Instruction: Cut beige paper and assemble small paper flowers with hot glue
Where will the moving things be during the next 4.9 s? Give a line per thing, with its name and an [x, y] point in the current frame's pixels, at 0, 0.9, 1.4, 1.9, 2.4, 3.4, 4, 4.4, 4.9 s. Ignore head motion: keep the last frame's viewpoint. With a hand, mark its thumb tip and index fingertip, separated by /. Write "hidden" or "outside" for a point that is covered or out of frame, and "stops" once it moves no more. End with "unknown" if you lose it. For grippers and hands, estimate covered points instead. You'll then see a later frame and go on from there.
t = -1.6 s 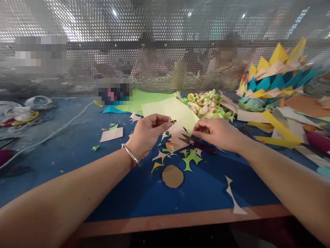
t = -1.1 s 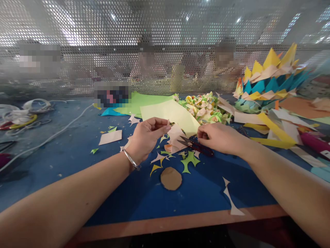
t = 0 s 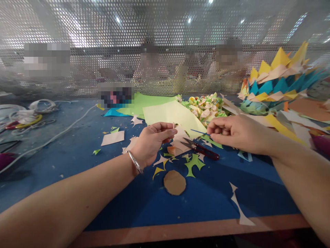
small beige paper petal: [174, 129] [178, 141] [185, 146] [187, 145] [187, 145] [187, 148] [187, 145] stops
thin blue stick: [199, 132] [190, 140] [192, 142] [192, 144] [191, 144] [192, 147] stops
left hand: [181, 132]/[175, 131] [184, 128]/[188, 143] [189, 140]/[186, 149] [189, 144]/[189, 146] [188, 146]/[188, 145] [188, 151]/[189, 129] [189, 145]/[188, 127] [186, 145]/[186, 139] [187, 149]/[186, 143]
right hand: [212, 139]/[213, 140] [200, 145]/[199, 148] [199, 148]/[196, 151] [199, 149]/[198, 152] [196, 150]/[198, 154] [197, 153]/[203, 157] [196, 153]/[202, 157] [194, 152]/[199, 154] [194, 153]/[199, 154]

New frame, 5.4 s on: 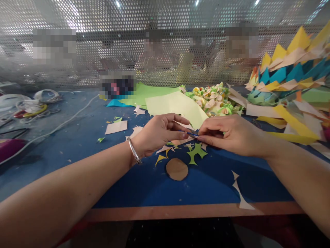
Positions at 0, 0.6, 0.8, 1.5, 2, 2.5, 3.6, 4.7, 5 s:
small beige paper petal: [187, 134] [179, 121] [181, 123] [187, 129] [191, 130] hidden [193, 130] [193, 123] [194, 123]
thin blue stick: [193, 136] [197, 124] [201, 126] hidden hidden hidden hidden hidden hidden
left hand: [190, 137]/[190, 127] [180, 121]/[176, 112] [181, 124]/[177, 112] [186, 128]/[183, 119] [182, 129]/[180, 116] [177, 140]/[174, 140] [194, 133]/[190, 119] [193, 128]/[195, 127] [193, 126]/[195, 127]
right hand: [199, 139]/[204, 143] [205, 129]/[210, 134] [206, 130]/[214, 133] [197, 132]/[196, 134] [194, 133]/[194, 134] [196, 133]/[198, 136] [197, 129]/[198, 132] [200, 124]/[201, 130] [200, 124]/[201, 130]

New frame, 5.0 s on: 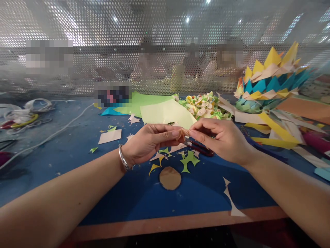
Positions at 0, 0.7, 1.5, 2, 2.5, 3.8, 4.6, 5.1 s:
small beige paper petal: [184, 133] [183, 137] [181, 136] [182, 137] [184, 138] [180, 139] [175, 130] [179, 133]
left hand: [182, 135]/[185, 136] [185, 139]/[179, 134] [180, 133]/[181, 136] [181, 133]/[182, 135] [185, 138]/[183, 140] [184, 142]/[181, 142] [172, 129]/[170, 131] [175, 134]/[174, 136]
right hand: [190, 133]/[191, 139] [190, 136]/[191, 141] [188, 137]/[188, 142] [188, 136]/[189, 142] [188, 141]/[188, 144] [186, 143]/[186, 145] [215, 125]/[216, 127] [261, 142]/[263, 143]

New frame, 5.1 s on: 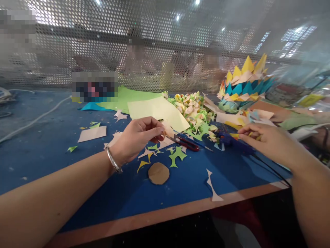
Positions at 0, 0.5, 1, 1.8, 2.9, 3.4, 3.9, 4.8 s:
small beige paper petal: [168, 130] [170, 135] [174, 142] [174, 150] [174, 150] [174, 150] [171, 137] [171, 133]
blue hot glue gun: [232, 143] [233, 140] [246, 138] [211, 166] [210, 167] [215, 166] [234, 138] hidden
left hand: [165, 130]/[163, 133] [170, 135]/[167, 138] [174, 141]/[171, 144] [172, 146]/[174, 151] [169, 148]/[174, 151] [168, 148]/[172, 152] [170, 135]/[170, 139] [169, 132]/[165, 137]
right hand: [237, 138]/[239, 138] [235, 147]/[232, 135] [237, 148]/[242, 155] [208, 172]/[208, 173] [207, 172]/[210, 178] [210, 172]/[211, 177] [234, 146]/[233, 140] [178, 138]/[178, 139]

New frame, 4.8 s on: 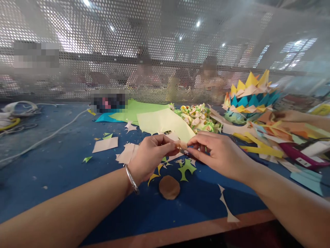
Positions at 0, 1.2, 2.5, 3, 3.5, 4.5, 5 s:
small beige paper petal: [182, 145] [184, 146] [183, 145] [184, 147] [186, 148] [186, 151] [185, 154]
left hand: [180, 144]/[177, 149] [187, 148]/[182, 149] [187, 148]/[184, 145] [186, 150]/[184, 147] [188, 150]/[186, 148] [187, 150]/[185, 151] [183, 153]/[185, 155]
right hand: [189, 150]/[189, 151] [187, 150]/[190, 155] [186, 153]/[186, 153] [186, 150]/[185, 151] [189, 149]/[187, 151] [191, 151]/[189, 154] [189, 156]/[187, 158]

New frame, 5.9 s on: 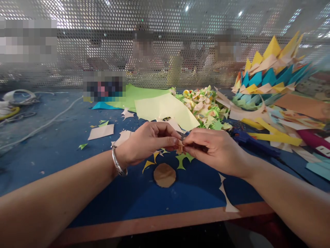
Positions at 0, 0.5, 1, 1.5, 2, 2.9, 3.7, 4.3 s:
small beige paper petal: [180, 146] [181, 145] [182, 138] [180, 137] [181, 139] [178, 135] [176, 131] [173, 126]
left hand: [182, 142]/[183, 143] [182, 147]/[181, 143] [182, 139]/[177, 140] [182, 140]/[177, 135] [182, 137]/[178, 143] [182, 135]/[173, 135] [180, 129]/[173, 129] [178, 128]/[169, 112]
right hand: [185, 149]/[183, 152] [185, 149]/[182, 150] [183, 146]/[182, 147] [182, 146]/[183, 148] [184, 144]/[184, 149] [182, 140]/[181, 143] [181, 139]/[181, 141] [183, 129]/[180, 128]

